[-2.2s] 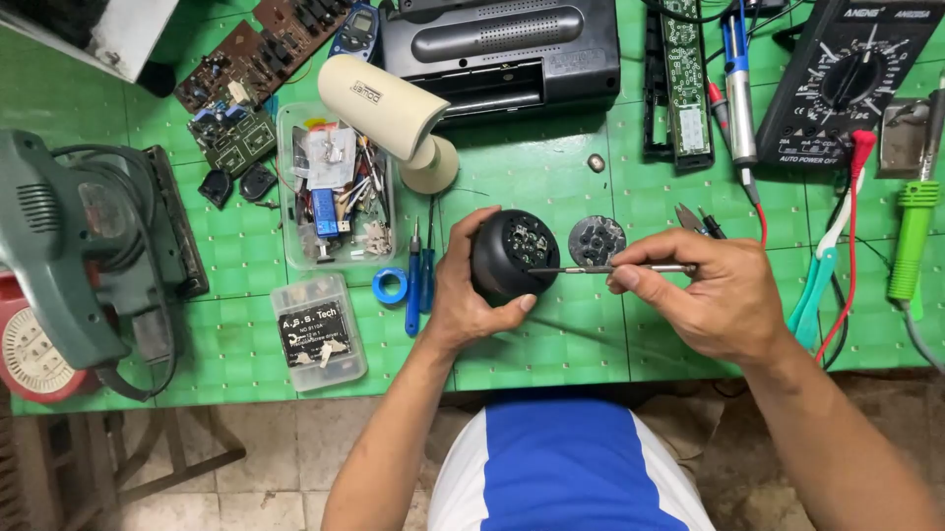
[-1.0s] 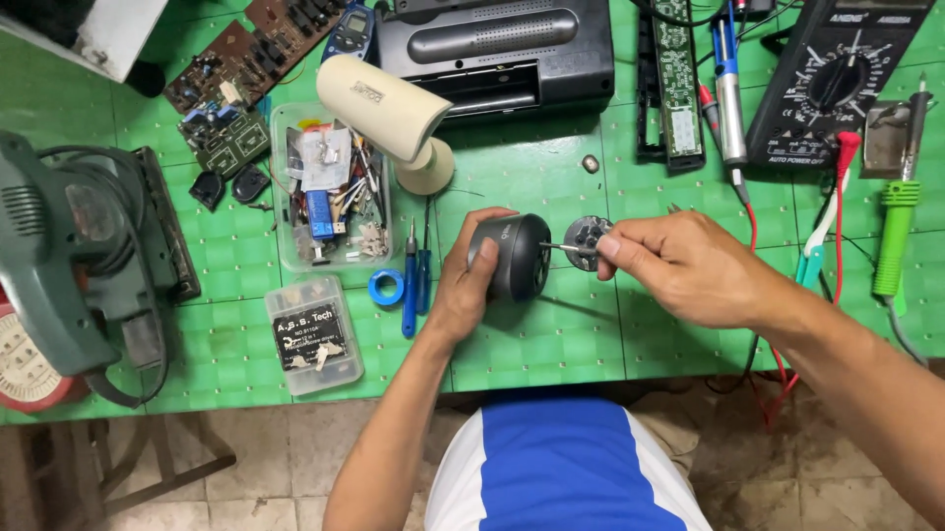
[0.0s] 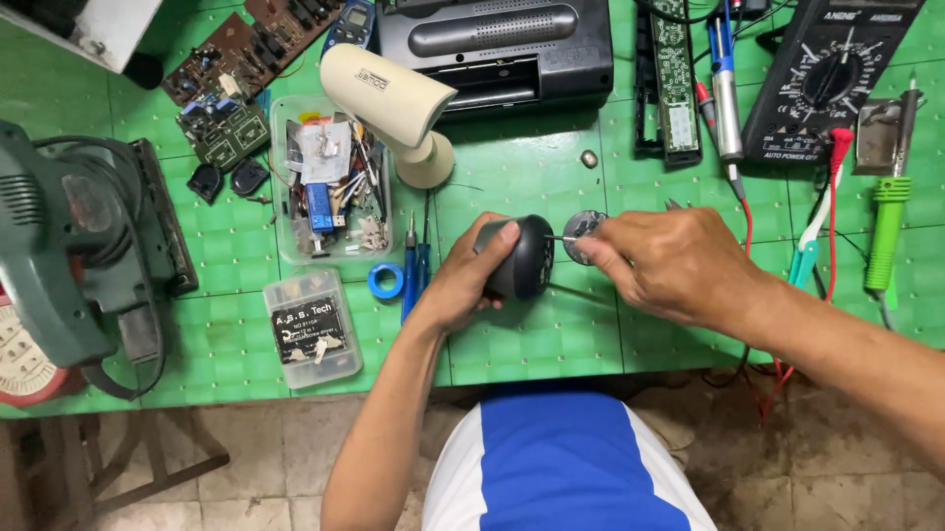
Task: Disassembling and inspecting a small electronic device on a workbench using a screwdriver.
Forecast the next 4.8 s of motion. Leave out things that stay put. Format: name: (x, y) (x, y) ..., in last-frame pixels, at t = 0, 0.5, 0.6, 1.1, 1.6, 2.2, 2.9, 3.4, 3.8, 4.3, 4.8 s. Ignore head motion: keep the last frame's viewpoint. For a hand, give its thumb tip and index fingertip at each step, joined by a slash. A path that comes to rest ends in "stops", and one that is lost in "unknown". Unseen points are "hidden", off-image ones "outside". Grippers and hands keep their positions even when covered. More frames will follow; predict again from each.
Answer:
left hand: (515, 224)/(525, 228) (515, 258)/(530, 241) (510, 252)/(525, 243) (505, 240)/(515, 234) (507, 243)/(515, 231) (507, 241)/(516, 226) (521, 257)/(517, 222) (516, 255)/(515, 222) (513, 252)/(515, 223) stops
right hand: (588, 242)/(606, 251) (587, 242)/(612, 249) (590, 244)/(610, 246) (578, 238)/(606, 240) (574, 237)/(607, 239) (584, 237)/(609, 239) (591, 225)/(620, 244) (590, 224)/(619, 243) (582, 232)/(608, 238) (575, 236)/(595, 234) (573, 238)/(599, 232)

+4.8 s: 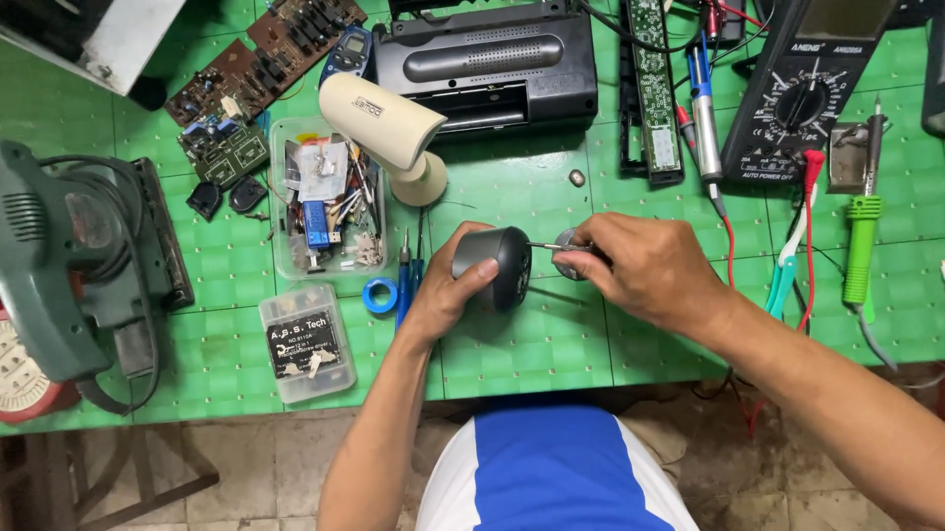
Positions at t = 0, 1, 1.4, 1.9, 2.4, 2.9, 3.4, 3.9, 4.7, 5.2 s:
slim silver screwdriver: (585, 249) (581, 259) (581, 257) (588, 254) (596, 261) (593, 270) (592, 260) (592, 260) (592, 267) (591, 259)
left hand: (497, 265)/(502, 238) (516, 296)/(499, 241) (521, 293)/(501, 238) (533, 293)/(510, 231) stops
right hand: (557, 253)/(582, 247) (560, 266)/(574, 258) (576, 263)/(581, 264) (579, 258)/(584, 270) (583, 258)/(600, 297) (583, 264)/(581, 309) (588, 247)/(594, 287) (588, 241)/(600, 294) (576, 266)/(597, 308) (585, 248)/(584, 288)

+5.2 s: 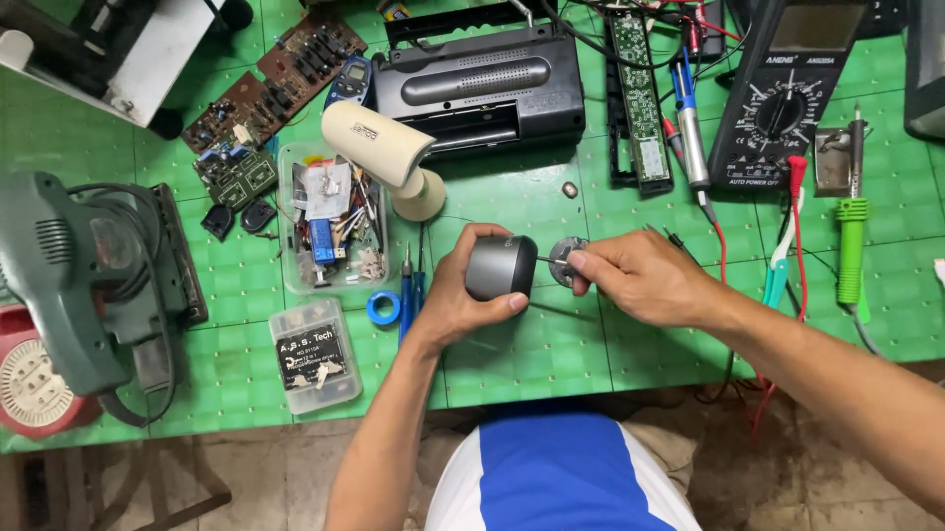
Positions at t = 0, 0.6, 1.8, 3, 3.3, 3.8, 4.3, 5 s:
slim silver screwdriver: (585, 267) (591, 274) (583, 269) (571, 306) (569, 308) (574, 311) (569, 319) (577, 312)
left hand: (529, 305)/(507, 237) (531, 313)/(511, 238) (512, 295)/(506, 244) (462, 245)/(497, 235) (465, 252)/(492, 235) (507, 282)/(500, 235) (507, 285)/(499, 240) (515, 280)/(502, 239)
right hand: (578, 256)/(579, 294) (577, 263)/(587, 318) (571, 263)/(588, 287) (554, 299)/(555, 303) (555, 302)/(559, 305) (555, 305)/(572, 339) (559, 312)/(543, 303) (575, 306)/(573, 304)

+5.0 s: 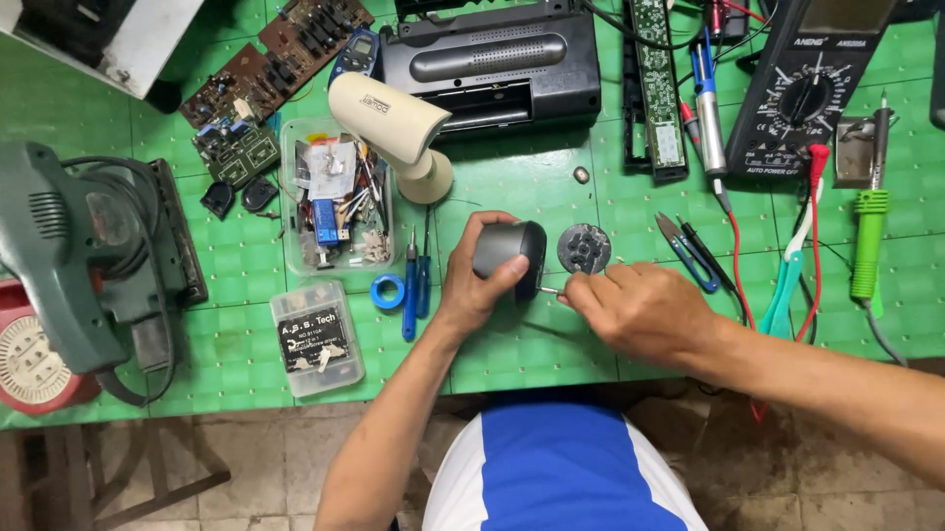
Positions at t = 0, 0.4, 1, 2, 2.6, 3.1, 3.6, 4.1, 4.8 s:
slim silver screwdriver: (588, 298) (589, 295) (587, 296) (588, 295) (585, 284) stops
left hand: (526, 264)/(511, 222) (528, 269)/(508, 220) (521, 268)/(506, 218) (523, 263)/(505, 216) (519, 254)/(505, 214) (513, 248)/(505, 214) stops
right hand: (586, 292)/(583, 290) (564, 275)/(573, 325) (558, 303)/(553, 306) (562, 280)/(574, 329) (561, 278)/(576, 309) (557, 275)/(590, 283) (559, 266)/(592, 284) (555, 274)/(587, 281) (556, 274)/(585, 279)

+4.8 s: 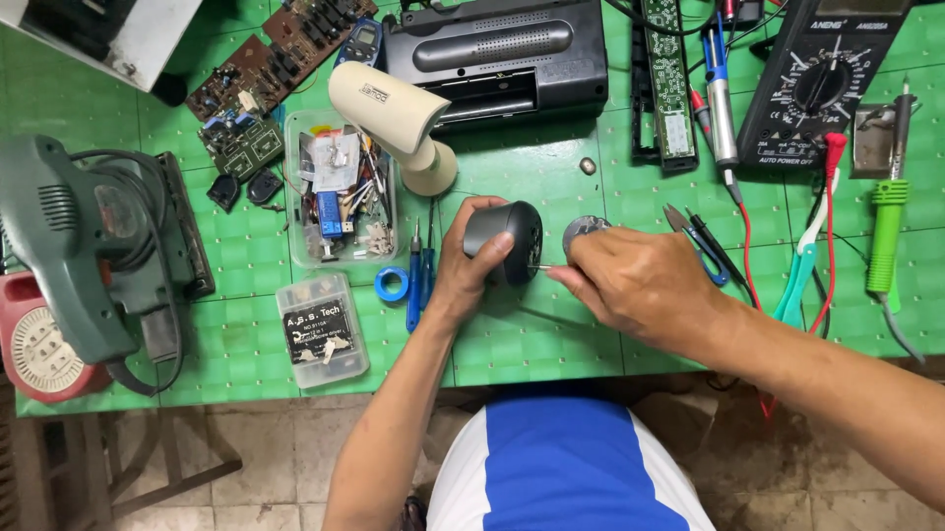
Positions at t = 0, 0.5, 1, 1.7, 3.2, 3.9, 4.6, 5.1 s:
small round dark gray speaker: (503, 242) (503, 239) (512, 219) (504, 205) (542, 178) (532, 192) (527, 192) (519, 185)
slim silver screwdriver: (583, 271) (582, 270) (596, 252) (604, 230) (683, 224) (637, 214) (612, 226) (604, 223)
left hand: (514, 238)/(506, 204) (514, 236)/(505, 202) (529, 217)/(515, 180) (518, 200)/(509, 170) (508, 133)/(541, 161) (505, 165)/(545, 155) (518, 176)/(537, 146) (524, 176)/(533, 143)
right hand: (559, 267)/(588, 271) (555, 268)/(588, 267) (571, 256)/(593, 240) (600, 233)/(621, 228) (661, 219)/(659, 215) (635, 207)/(631, 214) (604, 222)/(602, 252) (616, 223)/(595, 213)

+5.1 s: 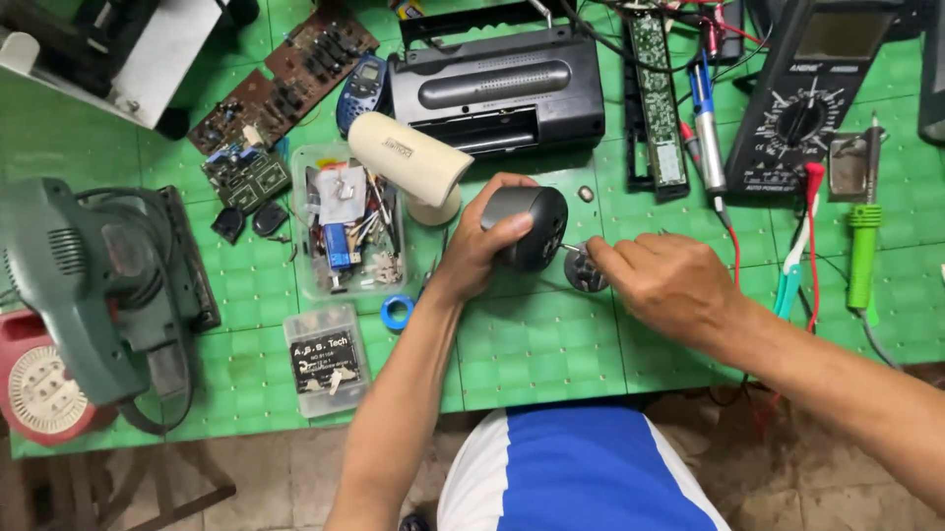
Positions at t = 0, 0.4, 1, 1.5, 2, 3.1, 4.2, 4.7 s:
left hand: (531, 219)/(537, 184) (541, 228)/(537, 185) (540, 232)/(530, 196) (544, 234)/(537, 199) (553, 241)/(541, 195) (551, 254)/(535, 205) (545, 248)/(531, 207) (546, 247)/(530, 208)
right hand: (616, 257)/(596, 248) (597, 247)/(619, 266) (592, 248)/(617, 259) (588, 255)/(616, 269) (604, 244)/(629, 267) (597, 252)/(623, 267) (589, 271)/(611, 255) (583, 255)/(600, 255)

